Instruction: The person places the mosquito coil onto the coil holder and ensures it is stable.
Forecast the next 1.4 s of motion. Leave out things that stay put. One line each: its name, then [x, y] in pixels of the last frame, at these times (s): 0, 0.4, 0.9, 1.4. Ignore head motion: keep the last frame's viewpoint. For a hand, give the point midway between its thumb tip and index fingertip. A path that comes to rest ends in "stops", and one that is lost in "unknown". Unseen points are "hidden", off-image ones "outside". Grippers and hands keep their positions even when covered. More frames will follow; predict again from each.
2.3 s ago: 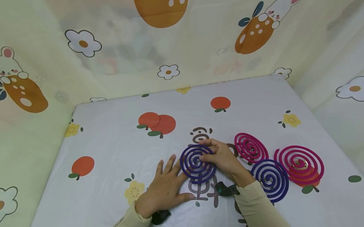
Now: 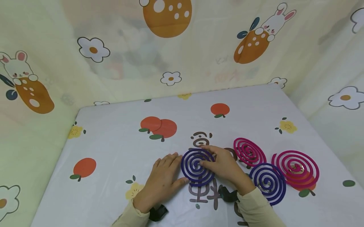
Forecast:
left hand: [192, 165] [192, 165] [192, 165] [188, 158]
right hand: [206, 153] [207, 154] [208, 155] [214, 153]

